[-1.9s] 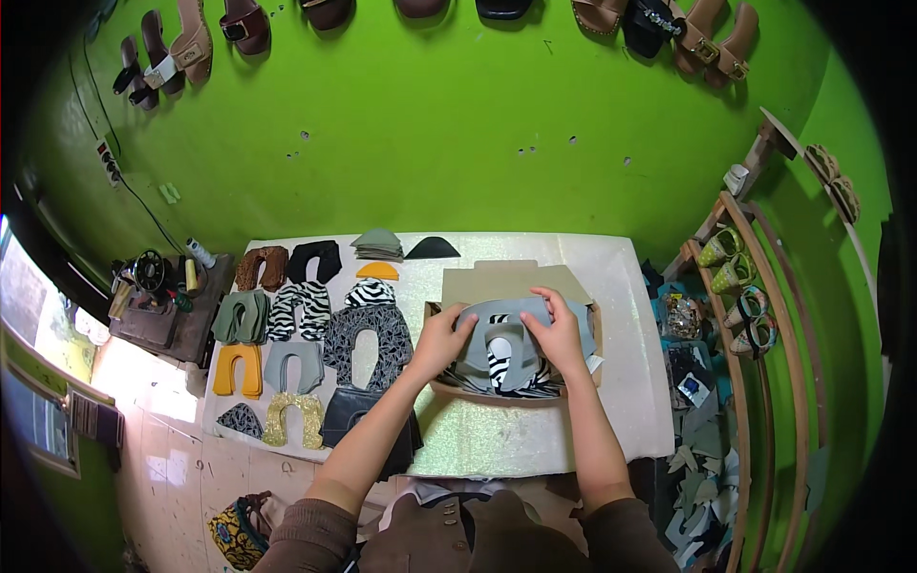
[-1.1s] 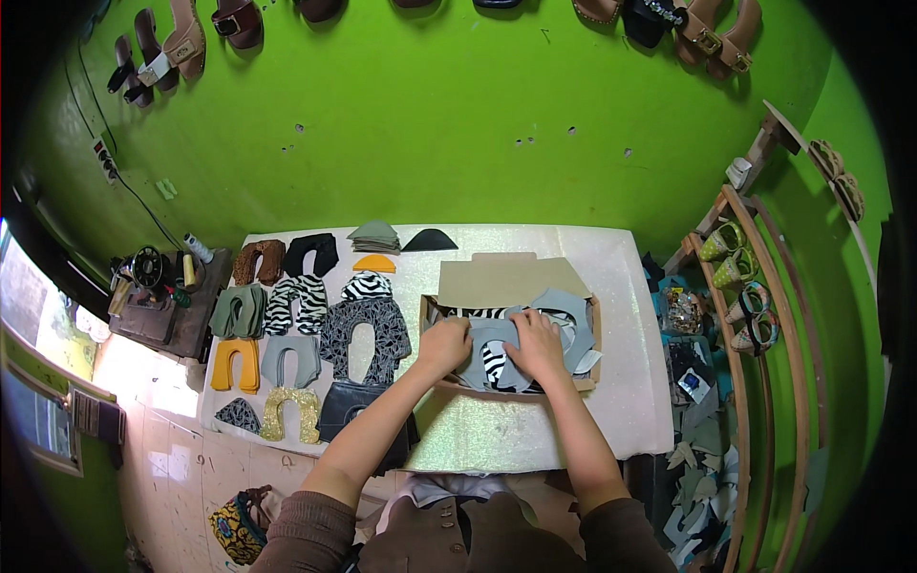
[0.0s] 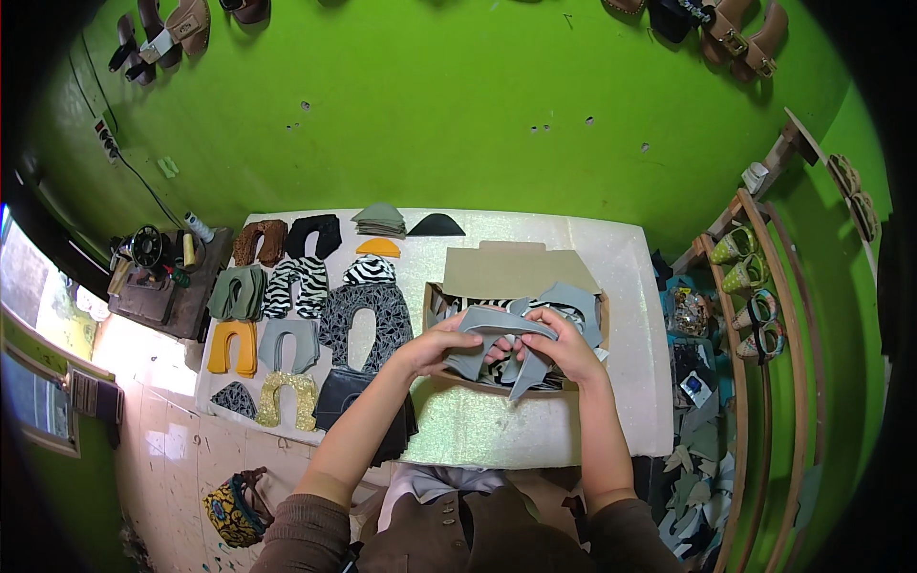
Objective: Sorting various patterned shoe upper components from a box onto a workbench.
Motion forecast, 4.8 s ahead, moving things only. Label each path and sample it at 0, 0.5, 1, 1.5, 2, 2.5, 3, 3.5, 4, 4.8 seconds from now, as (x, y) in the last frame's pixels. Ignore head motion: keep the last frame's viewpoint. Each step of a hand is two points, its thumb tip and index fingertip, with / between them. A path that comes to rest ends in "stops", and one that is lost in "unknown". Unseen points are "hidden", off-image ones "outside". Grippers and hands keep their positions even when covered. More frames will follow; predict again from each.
grey U-shaped shoe upper pieces: (502, 325) (443, 326) (336, 343) (293, 340) (296, 333) (298, 331) (288, 329) stops
left hand: (486, 340)/(501, 314) (410, 311)/(452, 311) (332, 337)/(354, 345) (282, 336)/(301, 342) (283, 344)/(290, 338) (283, 346)/(288, 335) (303, 354)/(297, 330) (302, 352)/(298, 331) (341, 358)/(340, 342) (435, 348)/(435, 339)
right hand: (524, 337)/(523, 327) (475, 323)/(459, 307) (360, 341)/(350, 326) (322, 343)/(322, 340) (323, 341)/(322, 331) (330, 342)/(332, 324) (306, 355)/(311, 329) (304, 350)/(308, 330) (345, 358)/(344, 341) (445, 349)/(443, 334)

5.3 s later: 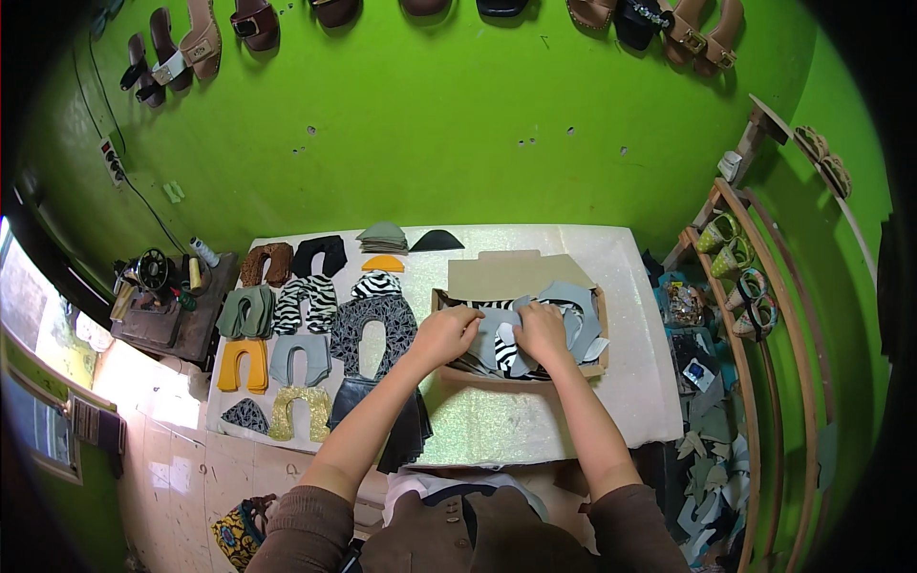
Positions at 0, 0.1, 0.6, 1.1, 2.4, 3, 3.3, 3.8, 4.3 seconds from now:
grey U-shaped shoe upper: (497, 321) (498, 321) (500, 306) (484, 282) (478, 284) (483, 291) (483, 292) (473, 301) (428, 313)
left hand: (477, 322)/(479, 318) (479, 322)/(480, 315) (483, 322)/(476, 293) (472, 292)/(480, 283) (452, 276)/(479, 285) (475, 295)/(485, 307) (470, 293)/(479, 306) (440, 300)/(456, 306) (391, 319)/(416, 315)
right hand: (520, 325)/(521, 310) (518, 327)/(521, 317) (525, 304)/(526, 302) (510, 281)/(504, 272) (496, 290)/(494, 290) (497, 295)/(504, 279) (498, 316)/(498, 304) (499, 324)/(489, 302) (456, 340)/(447, 315)

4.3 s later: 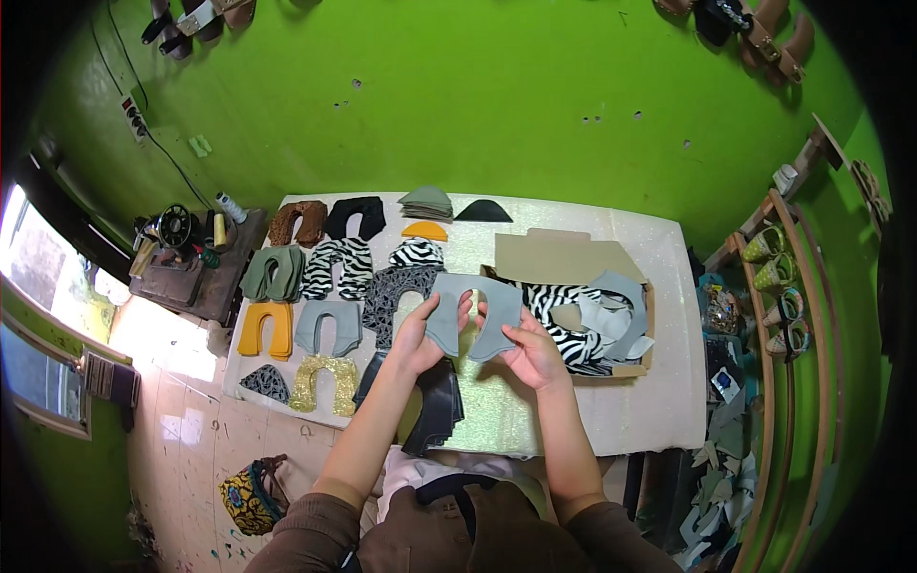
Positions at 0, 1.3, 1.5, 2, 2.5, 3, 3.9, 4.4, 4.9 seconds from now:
grey U-shaped shoe upper: (476, 292) (332, 314) stops
left hand: (433, 294)/(459, 292) (310, 321)/(323, 313) (314, 325)/(323, 313) (315, 324)/(321, 311) (328, 335)/(310, 308) (334, 336)/(324, 312) (367, 353)/(363, 324) (447, 356)/(449, 323) (526, 349)/(536, 329)
right hand: (504, 325)/(495, 297) (367, 335)/(369, 316) (369, 333)/(370, 313) (366, 333)/(369, 316) (355, 331)/(355, 314) (348, 339)/(351, 316) (370, 360)/(368, 343) (450, 363)/(446, 345) (532, 351)/(529, 342)

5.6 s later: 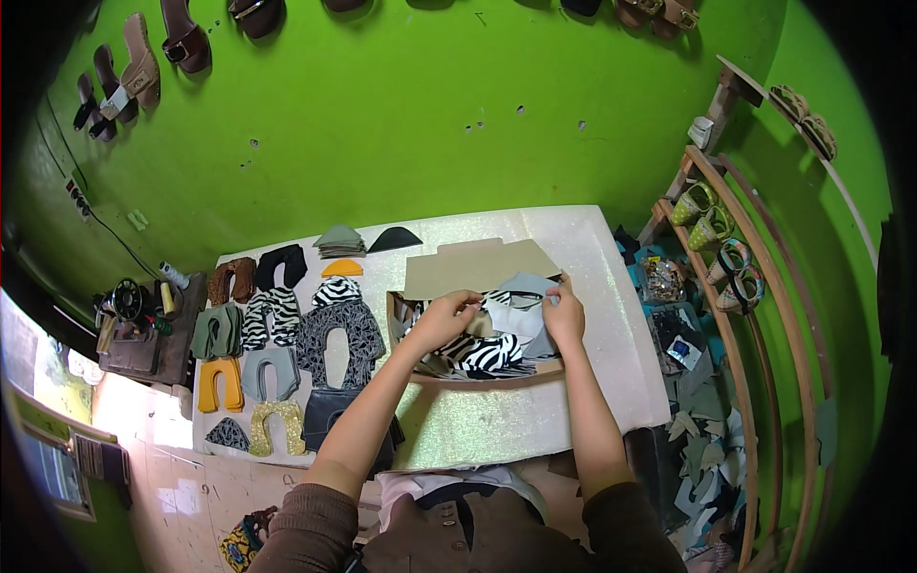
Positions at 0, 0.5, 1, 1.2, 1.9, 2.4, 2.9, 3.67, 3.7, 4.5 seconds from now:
grey U-shaped shoe upper: (537, 291) (474, 279) (456, 284) (424, 279) (472, 281) (433, 283) (438, 290) (445, 301) (441, 301) (300, 361)
grey U-shaped shoe upper: hidden hidden hidden hidden (554, 292) (530, 267) (435, 299) (448, 301) (444, 300) (299, 361)
left hand: (476, 309)/(480, 299) (467, 283)/(459, 262) (425, 279)/(437, 285) (414, 275)/(430, 276) (466, 283)/(476, 276) (423, 279)/(441, 274) (413, 277)/(450, 279) (423, 300)/(433, 303) (418, 300)/(428, 302) (284, 376)/(295, 364)
right hand: (550, 298)/(556, 289) (500, 287)/(486, 272) (492, 290)/(491, 282) (532, 281)/(531, 277) (560, 299)/(560, 282) (550, 264)/(531, 245) (473, 288)/(451, 277) (472, 327)/(461, 317) (474, 322)/(460, 312) (322, 377)/(316, 360)

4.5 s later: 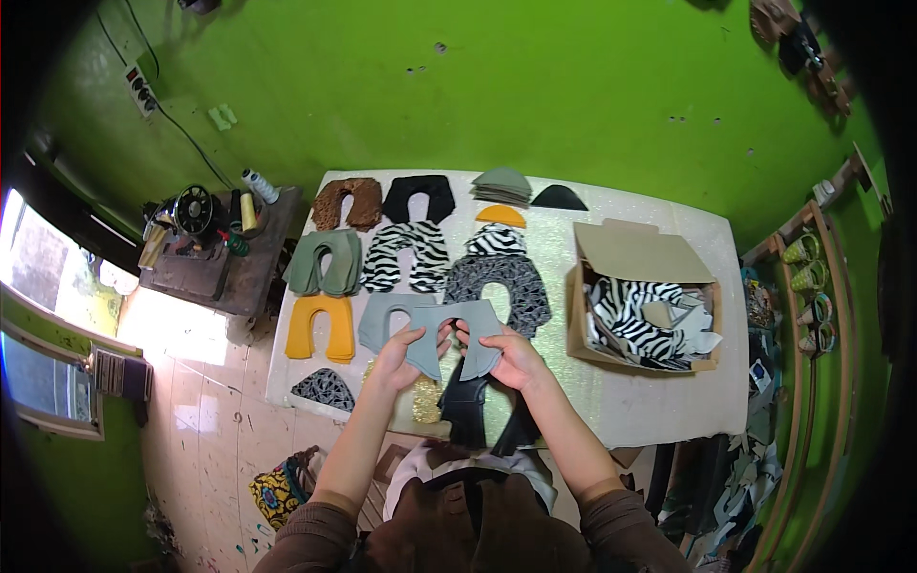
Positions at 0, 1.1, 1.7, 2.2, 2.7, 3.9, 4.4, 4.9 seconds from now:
grey U-shaped shoe upper: (454, 317) (406, 307) stops
grey U-shaped shoe upper: (454, 317) (406, 307) stops
zebra-print shoe upper: (625, 308) (625, 308) (625, 308) (625, 308) (625, 308) (625, 308) (618, 302) (651, 284)
left hand: (426, 330)/(437, 316) (381, 310)/(387, 294) (388, 319)/(385, 289) (403, 317)/(402, 293) (406, 325)/(403, 296) (568, 350)/(571, 325) (590, 343)/(593, 317) (610, 304)/(591, 267)
right hand: (484, 340)/(471, 317) (452, 316)/(453, 299) (415, 307)/(413, 293) (416, 311)/(417, 297) (413, 326)/(417, 296) (598, 374)/(592, 351) (619, 319)/(620, 312) (686, 303)/(677, 286)

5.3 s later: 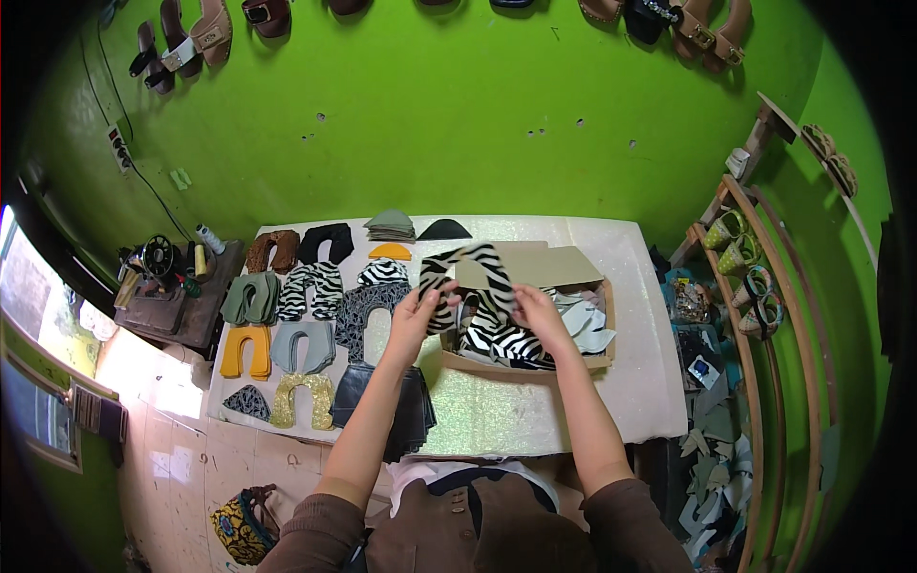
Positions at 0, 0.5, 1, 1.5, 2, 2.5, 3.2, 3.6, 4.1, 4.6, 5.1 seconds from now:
zebra-print shoe upper: (470, 264) (433, 296) (426, 299) (449, 304) (458, 321) (397, 320) (311, 286) stops
zebra-print shoe upper: (496, 335) (472, 311) (485, 284) (462, 288) (464, 316) (396, 317) (309, 285) stops
left hand: (434, 292)/(445, 284) (427, 305)/(437, 299) (408, 296)/(435, 299) (448, 310)/(459, 302) (460, 346)/(467, 331) (386, 335)/(394, 331) (297, 313)/(300, 306) (295, 306)/(287, 291) (310, 314)/(304, 296) (369, 326)/(374, 311) (469, 330)/(471, 318)
right hand: (511, 292)/(503, 287) (472, 320)/(484, 292) (492, 295)/(491, 264) (482, 298)/(487, 267) (485, 322)/(475, 301) (424, 331)/(430, 317) (336, 295)/(337, 292) (330, 288)/(334, 266) (320, 305)/(322, 282) (372, 330)/(373, 317) (488, 341)/(494, 311)

